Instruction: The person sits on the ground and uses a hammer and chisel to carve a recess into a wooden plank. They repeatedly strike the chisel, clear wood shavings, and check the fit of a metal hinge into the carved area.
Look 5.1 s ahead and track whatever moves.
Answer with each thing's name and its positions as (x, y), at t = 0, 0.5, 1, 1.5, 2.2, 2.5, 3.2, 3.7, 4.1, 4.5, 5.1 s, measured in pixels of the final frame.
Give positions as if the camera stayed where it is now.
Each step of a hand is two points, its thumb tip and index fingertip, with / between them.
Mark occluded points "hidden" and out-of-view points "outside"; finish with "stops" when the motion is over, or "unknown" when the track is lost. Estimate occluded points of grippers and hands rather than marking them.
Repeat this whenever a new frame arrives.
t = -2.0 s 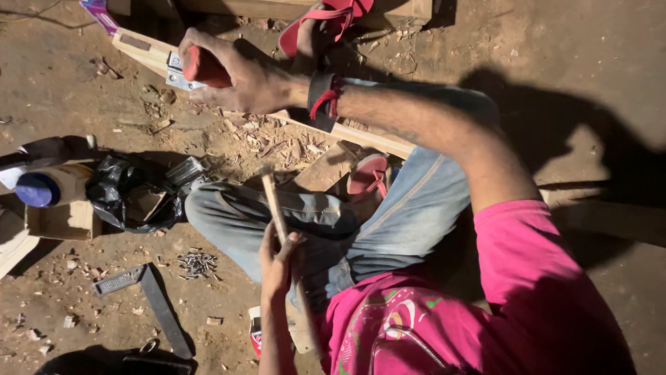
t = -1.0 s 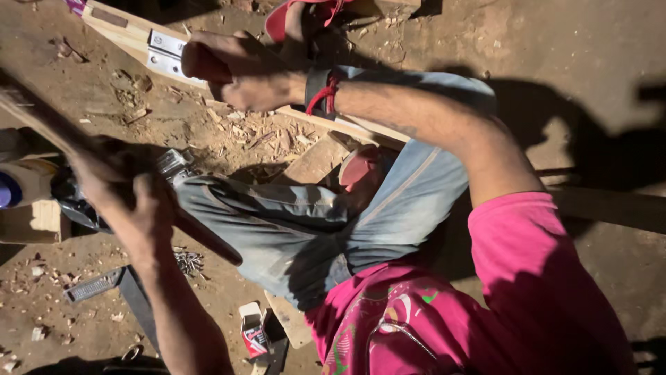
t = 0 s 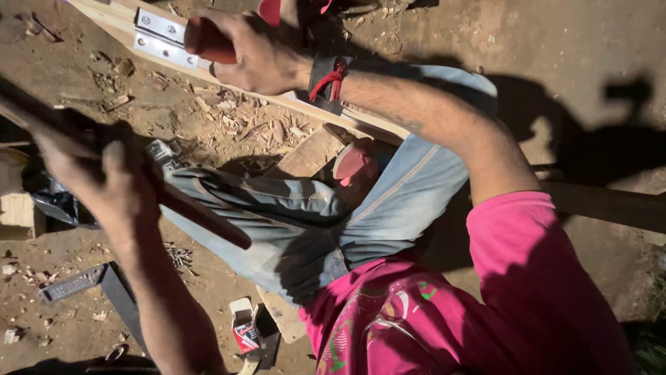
wooden-handled hammer: (88, 146) (172, 125) (97, 135) (162, 126) (118, 139) (123, 132) (194, 145) (136, 126) (210, 139) (192, 199) (248, 232)
wide chisel with orange handle: (216, 45) (231, 45) (228, 42) (227, 44) (230, 43) (231, 41) (243, 42) (241, 49) (253, 55) (481, 45) (453, 99)
left hand: (131, 143)/(89, 115) (190, 160)/(176, 148) (159, 153)/(135, 118) (183, 165)/(172, 138) (163, 151)/(158, 152) (175, 138)/(162, 136) (205, 158)/(194, 138) (185, 155)/(172, 108) (221, 160)/(206, 140) (218, 200)/(202, 186) (264, 221)/(254, 215)
right hand: (222, 67)/(188, 20) (233, 68)/(213, 24) (238, 73)/(216, 28) (235, 72)/(210, 28) (235, 66)/(212, 27) (233, 67)/(211, 27) (240, 62)/(228, 26) (238, 65)/(229, 41) (243, 75)/(244, 57) (486, 56)/(479, 44) (543, 84)/(515, 98)

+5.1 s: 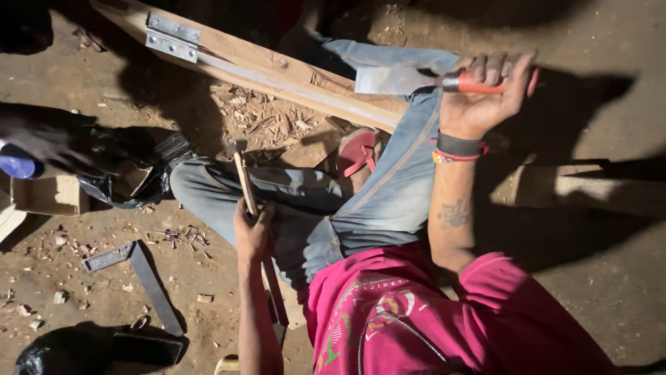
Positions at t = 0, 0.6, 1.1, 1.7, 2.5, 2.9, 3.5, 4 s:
wooden-handled hammer: (255, 219) (261, 210) (220, 228) (256, 196) (380, 96) (394, 84) (409, 110) (390, 79)
wide chisel with orange handle: (442, 81) (405, 103) (419, 88) (402, 115) (371, 108) (357, 105) (337, 106) (342, 96)
left hand: (270, 208)/(262, 203) (278, 200)/(265, 189) (229, 214)/(213, 204) (266, 207)/(251, 191) (448, 141)/(438, 122) (457, 143)/(465, 116) (473, 140)/(454, 128) (439, 128)/(444, 109)
right hand: (534, 58)/(506, 75) (474, 93)/(455, 108) (475, 80)/(458, 92) (458, 117)/(436, 122) (420, 115)/(409, 98) (414, 119)/(404, 104) (407, 118)/(396, 106) (400, 117)/(388, 106)

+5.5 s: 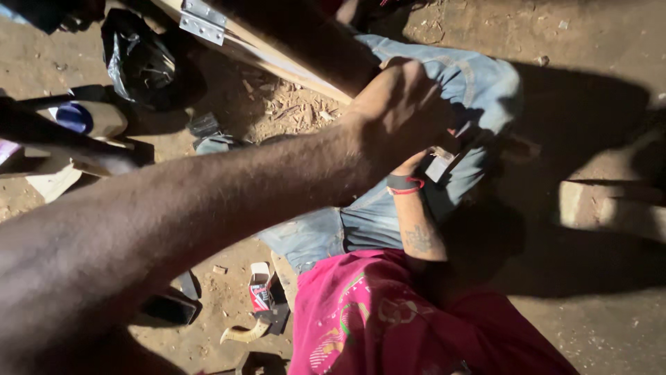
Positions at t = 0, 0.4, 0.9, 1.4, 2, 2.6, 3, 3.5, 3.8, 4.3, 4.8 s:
wooden-handled hammer: (359, 78) (325, 83) (305, 110) (269, 175) (311, 142) (437, 109) (425, 95) (440, 79) (431, 66) (453, 101) (426, 72)
wide chisel with orange handle: hidden (420, 109) (431, 62) (432, 102) (425, 113) (379, 98) (383, 99) (387, 97) (383, 96) (385, 100) (394, 103)
left hand: (424, 135)/(432, 127) (400, 132)/(430, 123) (348, 124)/(373, 95) (283, 183)/(270, 185) (319, 149)/(317, 132) (491, 144)/(481, 128) (475, 155)/(489, 144) (511, 161)/(520, 114) (480, 147)/(506, 124) (495, 148)/(493, 126) (468, 143)/(489, 128)
right hand: (411, 108)/(398, 104) (411, 104)/(397, 101) (458, 55)/(438, 56) (510, 97)/(489, 108) (476, 119)/(463, 130) (457, 121)/(449, 128) (453, 120)/(447, 126) (454, 121)/(447, 123) (452, 119)/(446, 120) (448, 121)/(442, 118) (444, 123)/(439, 118)

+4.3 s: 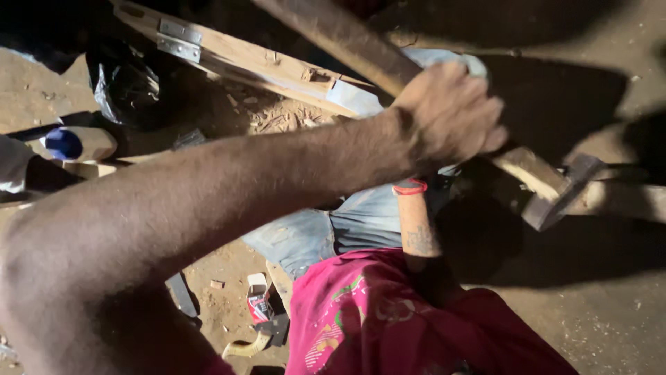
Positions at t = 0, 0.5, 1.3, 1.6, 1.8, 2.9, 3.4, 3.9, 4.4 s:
wooden-handled hammer: (427, 96) (399, 71) (409, 74) (397, 72) (409, 94) (364, 74) (384, 90) (360, 66) (364, 77)
wide chisel with orange handle: (364, 102) (373, 105) (374, 105) (367, 102) (368, 104) (350, 96) (345, 99) (344, 90) (339, 95)
left hand: (470, 137)/(467, 117) (446, 135)/(465, 119) (441, 138)/(477, 115) (434, 135)/(452, 110) (441, 142)/(473, 110) (426, 133)/(446, 107) (430, 128)/(444, 106) (432, 116)/(437, 92) (428, 122)/(442, 98)
right hand: (426, 117)/(421, 115) (422, 120)/(418, 115) (419, 125)/(413, 114) (417, 123)/(412, 111) (417, 121)/(411, 108) (417, 117)/(410, 96) (416, 113)/(407, 89) (418, 109)/(408, 81) (419, 108)/(406, 75)

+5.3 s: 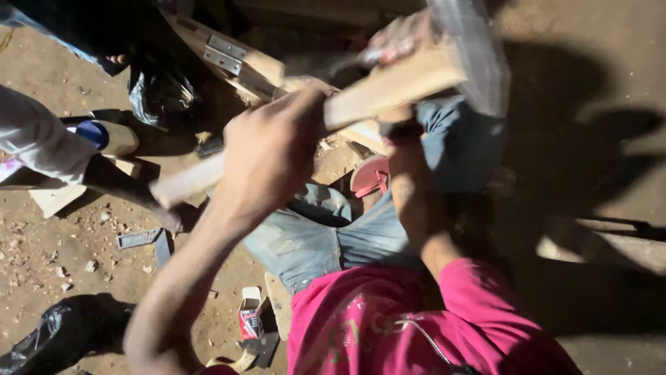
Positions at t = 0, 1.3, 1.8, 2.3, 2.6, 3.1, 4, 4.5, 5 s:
wooden-handled hammer: (328, 117) (285, 219) (284, 220) (283, 220) (282, 221) (248, 206) (268, 232) (281, 232) (279, 232)
wide chisel with orange handle: (364, 58) (320, 41) (316, 43) (319, 46) (333, 47) (308, 69) (388, 57) (372, 72) (362, 69)
left hand: (309, 134)/(319, 104) (298, 223)/(286, 223) (297, 224)/(288, 221) (297, 223)/(287, 222) (296, 225)/(286, 222) (269, 217)/(257, 210) (284, 233)/(272, 234) (296, 232)/(283, 233) (295, 233)/(282, 233)
right hand: (424, 45)/(393, 38) (287, 40)/(301, 46) (284, 42)/(302, 34) (292, 54)/(302, 38) (310, 48)/(312, 38) (290, 65)/(303, 74) (418, 37)/(412, 50) (347, 58)/(352, 71) (324, 68)/(340, 59)

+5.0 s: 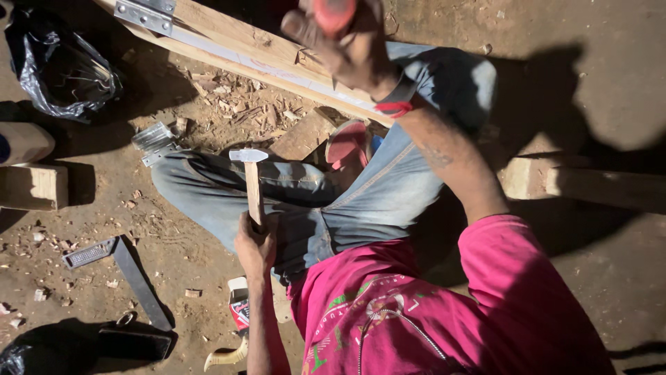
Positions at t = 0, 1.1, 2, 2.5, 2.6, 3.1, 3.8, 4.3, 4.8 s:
wooden-handled hammer: (256, 219) (241, 236) (254, 247) (251, 243) (249, 242) (244, 235) (226, 222) (217, 201) (211, 197)
wide chisel with orange handle: (335, 29) (339, 20) (337, 52) (336, 65) (337, 63) (325, 45) (204, 30) (199, 29) hidden
left hand: (274, 218)/(259, 219) (258, 222)/(246, 218) (270, 234)/(257, 234) (267, 229)/(257, 229) (265, 227)/(257, 229) (262, 222)/(254, 225) (244, 212)/(228, 205) (239, 196)/(221, 191) (229, 190)/(211, 176)
right hand: (288, 32)/(305, 17) outside (505, 37)/(510, 42) (505, 20)/(507, 27) (498, 16)/(500, 23) (318, 39)/(328, 35) (203, 45)/(215, 42) (193, 40)/(201, 38) (205, 52)/(214, 49)

